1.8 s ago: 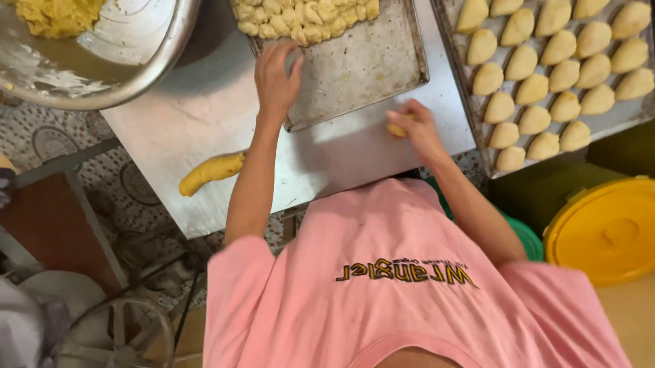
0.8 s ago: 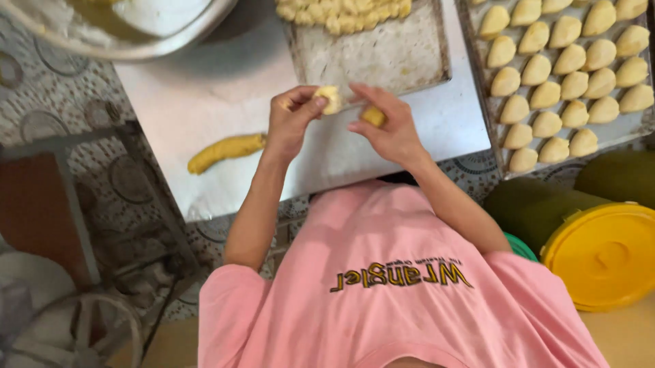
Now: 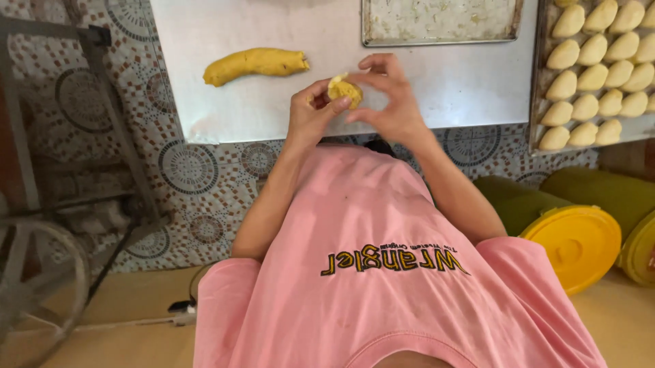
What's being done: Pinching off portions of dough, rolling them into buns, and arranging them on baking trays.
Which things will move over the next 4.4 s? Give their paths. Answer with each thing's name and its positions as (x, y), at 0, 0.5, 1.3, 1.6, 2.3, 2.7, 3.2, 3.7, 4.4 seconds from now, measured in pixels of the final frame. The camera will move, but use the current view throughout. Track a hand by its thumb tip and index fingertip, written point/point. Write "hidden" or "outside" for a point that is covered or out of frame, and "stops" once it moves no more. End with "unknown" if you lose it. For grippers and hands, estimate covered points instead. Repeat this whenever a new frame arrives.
yellow filling ball: (347, 94) (406, 98) (387, 88) (415, 116) hidden hidden hidden hidden hidden
pale dough bun: (339, 86) (403, 90) (390, 84) (408, 123) (357, 82) (354, 84) (350, 86) (450, 103) (598, 128)
left hand: (350, 99)/(345, 82) (391, 97)/(394, 83) (400, 73)/(407, 63) (429, 137)/(435, 92) (386, 122)/(353, 89) (322, 128)/(285, 96) (341, 104)/(333, 70) (344, 153)/(359, 137) outside/(627, 244)
right hand: (350, 107)/(354, 65) (410, 99)/(406, 80) (399, 93)/(401, 85) (414, 121)/(417, 103) (364, 115)/(367, 79) (313, 80)/(320, 48) (348, 74)/(342, 65) (330, 73)/(344, 33) (576, 134)/(602, 121)

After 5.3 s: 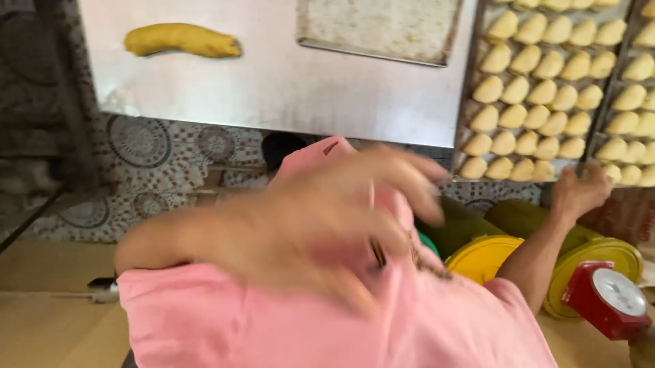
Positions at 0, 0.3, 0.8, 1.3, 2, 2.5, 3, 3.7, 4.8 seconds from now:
yellow dough log: (182, 39) (173, 31) (171, 30) (174, 37) stops
yellow filling ball: hidden hidden (223, 32) (363, 74) (446, 25) (505, 135) (439, 85) (266, 79) (299, 98)
pale dough bun: hidden hidden hidden hidden hidden hidden outside (235, 73) (300, 84)
left hand: (362, 288)/(393, 250) (227, 57)/(221, 21) (215, 44)/(208, 27) outside outside outside outside (247, 90)/(241, 69) (301, 108)/(300, 84)
right hand: (563, 166)/(578, 162) (351, 102)/(354, 90) (216, 38)/(213, 26) (361, 52)/(368, 51) (459, 9)/outside (535, 117)/(506, 123) (420, 67)/(418, 67) (231, 76)/(242, 68) (298, 115)/(311, 68)

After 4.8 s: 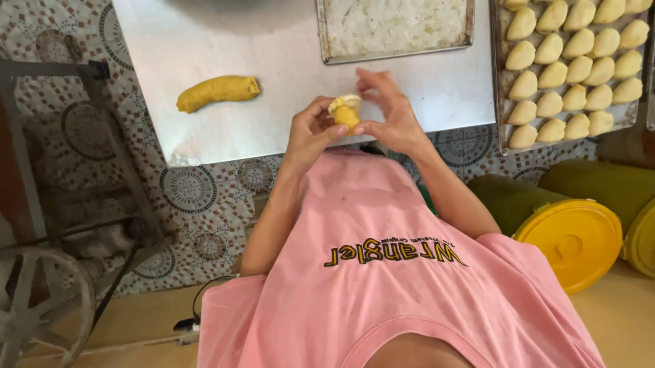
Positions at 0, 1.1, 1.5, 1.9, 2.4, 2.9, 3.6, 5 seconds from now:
yellow filling ball: (347, 118) (338, 107) (292, 122) (327, 127) hidden hidden hidden hidden
pale dough bun: (345, 105) (329, 99) (290, 124) (323, 124) (323, 127) (319, 106) hidden (375, 135)
left hand: (350, 126)/(343, 105) (325, 108)/(326, 94) (292, 112)/(299, 96) (302, 106)/(326, 98) (314, 116)/(319, 96) (339, 102)/(303, 83) (249, 134)/(212, 109) (309, 123)/(320, 112)
right hand: (350, 133)/(352, 88) (328, 115)/(328, 97) (305, 118)/(301, 109) (327, 135)/(318, 113) (330, 130)/(322, 109) (339, 121)/(337, 91) (254, 104)/(271, 78) (366, 148)/(377, 129)

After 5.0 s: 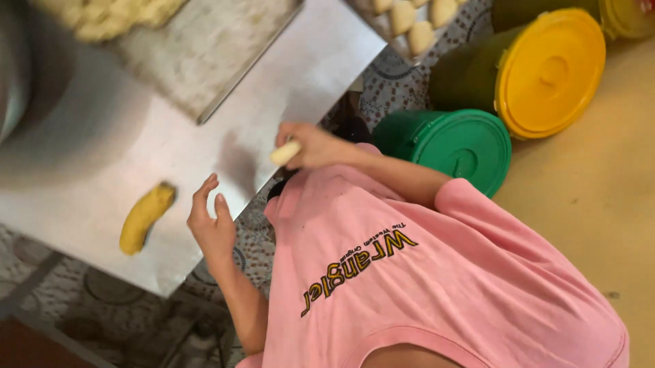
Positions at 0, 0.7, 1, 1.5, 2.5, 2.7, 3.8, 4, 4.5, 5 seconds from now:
pale dough bun: (286, 153) outside outside outside hidden hidden hidden hidden hidden hidden
baking tray of buns: (409, 18) (409, 18) (409, 18) outside outside outside (617, 31) stops
left hand: (220, 196)/(220, 182) (368, 74)/(357, 69) (374, 73)/(371, 68) (389, 79)/(367, 66) (388, 72)/(376, 59) (485, 37)/(488, 13) outside outside outside outside
right hand: (290, 167)/(285, 143) outside outside outside outside (579, 59)/(570, 56) (572, 13)/(570, 12) outside outside outside

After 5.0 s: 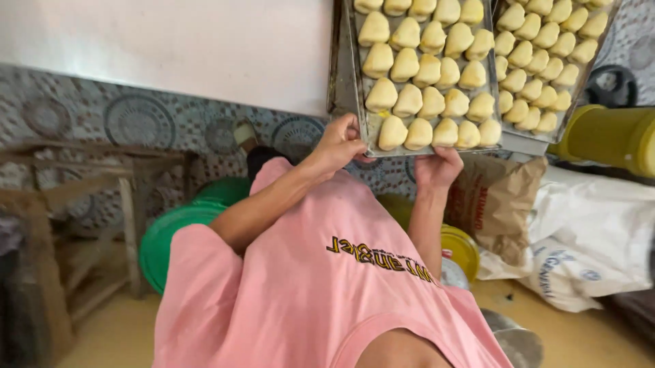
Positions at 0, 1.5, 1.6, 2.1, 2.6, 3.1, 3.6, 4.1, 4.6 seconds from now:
baking tray of buns: (428, 61) (415, 53) (400, 50) (327, 69) stops
empty stained baking tray: (343, 61) (310, 49) (294, 53) (259, 62) (198, 44) (230, 34) (239, 29) (226, 29) (226, 29)
left hand: (366, 147)/(364, 137) (270, 98)/(259, 99) (242, 99)/(231, 98) (185, 142)/(177, 142) (151, 157)/(135, 161) (189, 146)/(172, 129) (170, 118)/(156, 83) outside outside
right hand: (440, 153)/(450, 120) (418, 144)/(426, 119) (407, 141)/(415, 117) (389, 150)/(394, 140) (256, 125)/(290, 121) (282, 110)/(311, 108) (294, 114)/(317, 115) (258, 91)/(271, 88) outside

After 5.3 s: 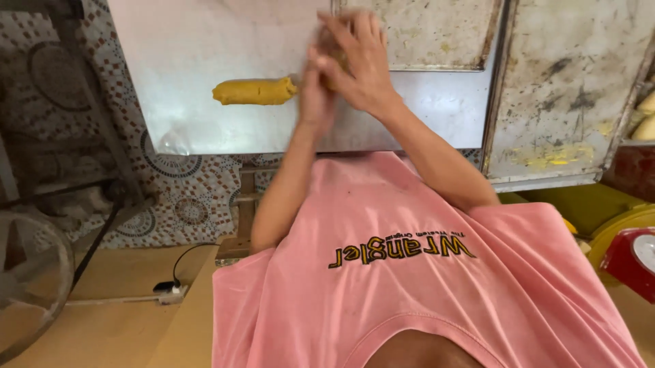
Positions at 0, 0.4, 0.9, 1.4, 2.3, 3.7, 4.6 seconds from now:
yellow filling ball: (336, 63) (397, 73) (459, 83) (550, 120) (465, 83) (387, 151) (383, 144)
pale dough piece: hidden hidden hidden hidden (429, 66) (389, 141) (384, 140)
left hand: (314, 48)/(332, 23) (334, 37)/(359, 11) outside outside (424, 81)/(423, 53) (394, 155)/(387, 139) (399, 151)/(387, 111)
right hand: (325, 55)/(321, 13) (330, 84)/(340, 22) (474, 73)/(457, 68) (574, 95)/(550, 114) (434, 75)/(441, 63) (394, 156)/(393, 131) (389, 138)/(392, 124)

